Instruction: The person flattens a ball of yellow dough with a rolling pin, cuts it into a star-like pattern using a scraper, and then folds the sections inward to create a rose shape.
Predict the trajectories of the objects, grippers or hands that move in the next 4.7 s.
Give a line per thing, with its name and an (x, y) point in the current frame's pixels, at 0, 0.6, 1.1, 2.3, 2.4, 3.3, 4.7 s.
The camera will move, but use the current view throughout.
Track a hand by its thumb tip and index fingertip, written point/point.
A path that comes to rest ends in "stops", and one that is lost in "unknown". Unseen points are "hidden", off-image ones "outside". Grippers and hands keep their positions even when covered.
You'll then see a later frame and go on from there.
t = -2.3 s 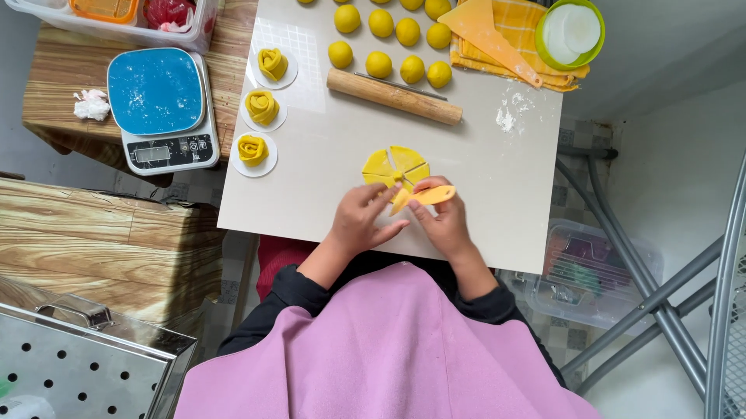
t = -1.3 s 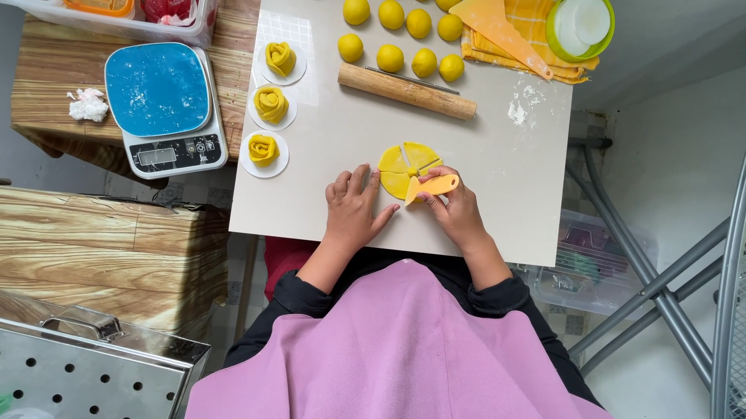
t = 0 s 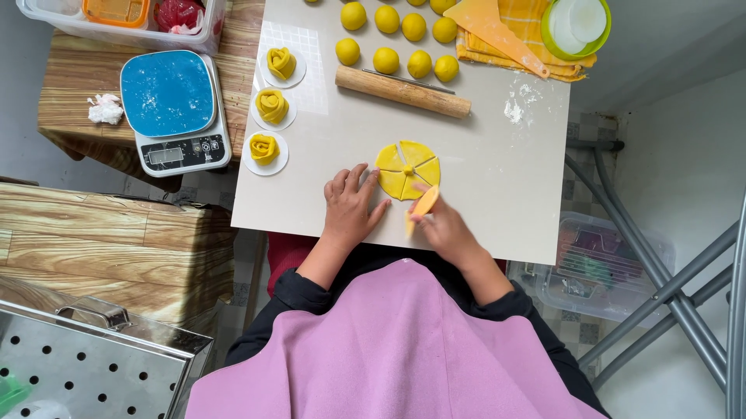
small orange plastic scraper: (422, 208) (479, 148) (486, 151) stops
left hand: (386, 200)/(377, 172) (408, 212)/(406, 196) (407, 201)/(404, 199) (405, 188)/(404, 191) stops
right hand: (410, 214)/(416, 185) (473, 150)/(483, 133) (409, 206)/(412, 198) (415, 191)/(420, 187) (416, 190)/(420, 189) (410, 186)/(414, 182) (406, 191)/(409, 172)

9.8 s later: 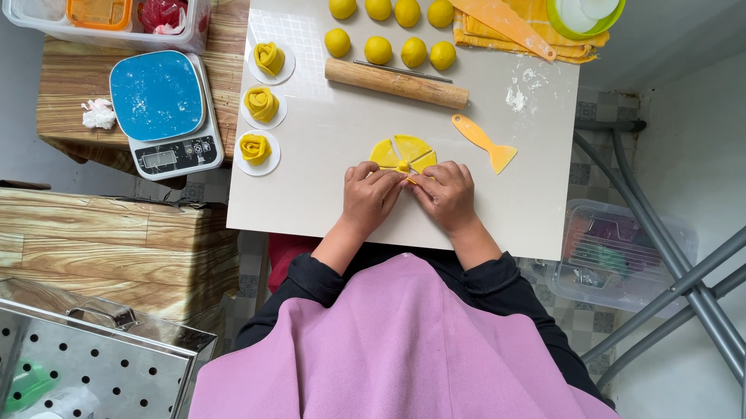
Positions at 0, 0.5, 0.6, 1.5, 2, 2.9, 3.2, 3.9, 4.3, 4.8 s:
right hand: (409, 184)/(413, 178) (403, 190)/(414, 166) (401, 189)/(412, 164) (404, 191)/(411, 173) (407, 181)/(412, 173) (402, 176)/(407, 166) (403, 173)/(407, 173) stops

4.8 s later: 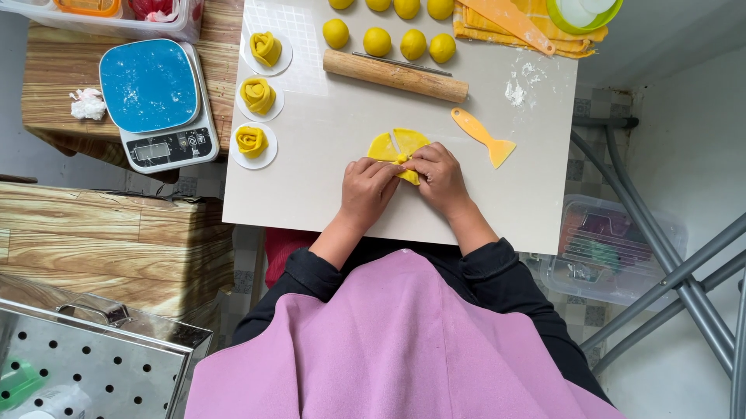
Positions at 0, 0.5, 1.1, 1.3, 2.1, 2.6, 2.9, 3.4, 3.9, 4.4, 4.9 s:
right hand: (406, 167)/(406, 168) (403, 172)/(403, 166) (399, 176)/(404, 163) (403, 173)/(404, 165) (403, 175)/(406, 171) (399, 183)/(403, 168) (397, 188)/(401, 167) (403, 176)/(403, 169) (411, 173)/(411, 168) (410, 176)/(412, 170) (415, 169)/(416, 167)

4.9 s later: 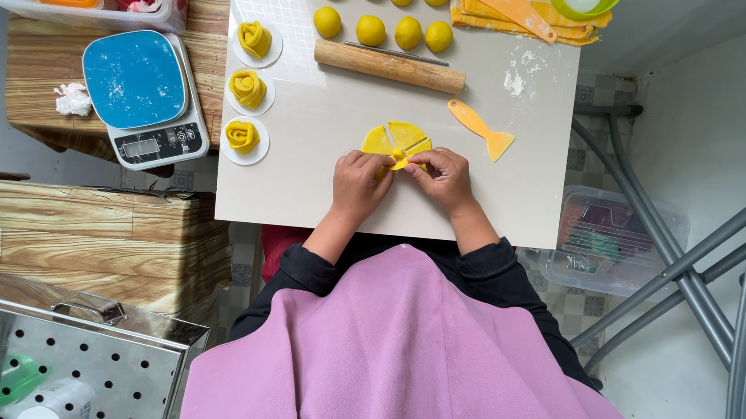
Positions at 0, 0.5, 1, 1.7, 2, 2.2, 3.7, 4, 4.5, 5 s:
left hand: (393, 169)/(389, 162) (387, 161)/(387, 157) (384, 156)/(385, 151) (388, 150)/(389, 146) (391, 154)/(393, 146) (390, 153)/(392, 147) (387, 157)/(390, 140) (398, 161)/(400, 142) (399, 156)/(397, 149) (398, 157)/(397, 151)
right hand: (410, 164)/(411, 161) (405, 161)/(408, 156) (405, 161)/(408, 157) (406, 160)/(407, 157) (404, 160)/(407, 154) (407, 161)/(410, 151) (407, 159)/(408, 154) (408, 157)/(409, 152) (414, 148)/(410, 147) (413, 144)/(412, 140)

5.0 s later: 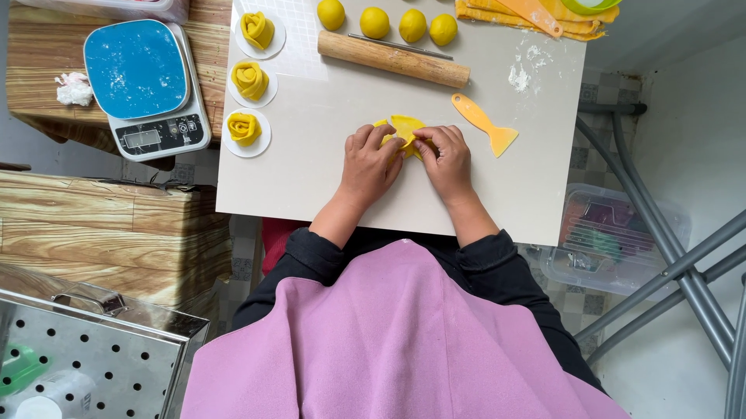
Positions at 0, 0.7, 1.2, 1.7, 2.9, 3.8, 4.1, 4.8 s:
left hand: (402, 151)/(400, 146) (403, 152)/(402, 147) (404, 157)/(404, 152) (403, 159)/(404, 152) (404, 161)/(395, 133) (391, 173)/(368, 126) (394, 181)/(376, 129) (399, 183)/(391, 133)
right hand: (417, 138)/(416, 134) (414, 140)/(413, 137) (422, 141)/(415, 142) (422, 145)/(414, 144) (427, 140)/(412, 139) (437, 134)/(431, 125) (434, 132)/(427, 122) (412, 130)/(412, 119)

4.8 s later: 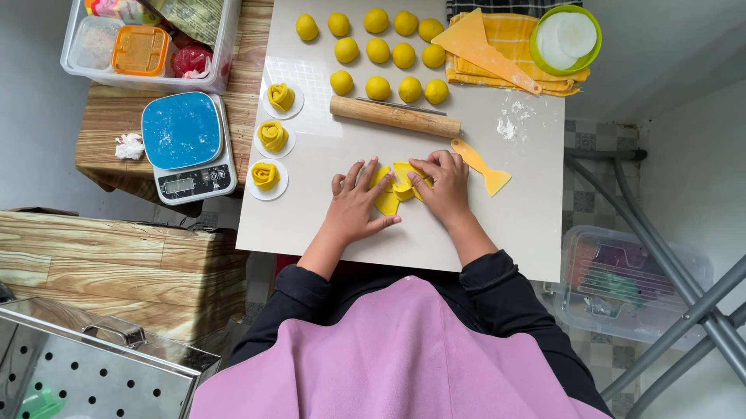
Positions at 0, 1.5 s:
left hand: (400, 219)/(392, 175) (404, 175)/(405, 160)

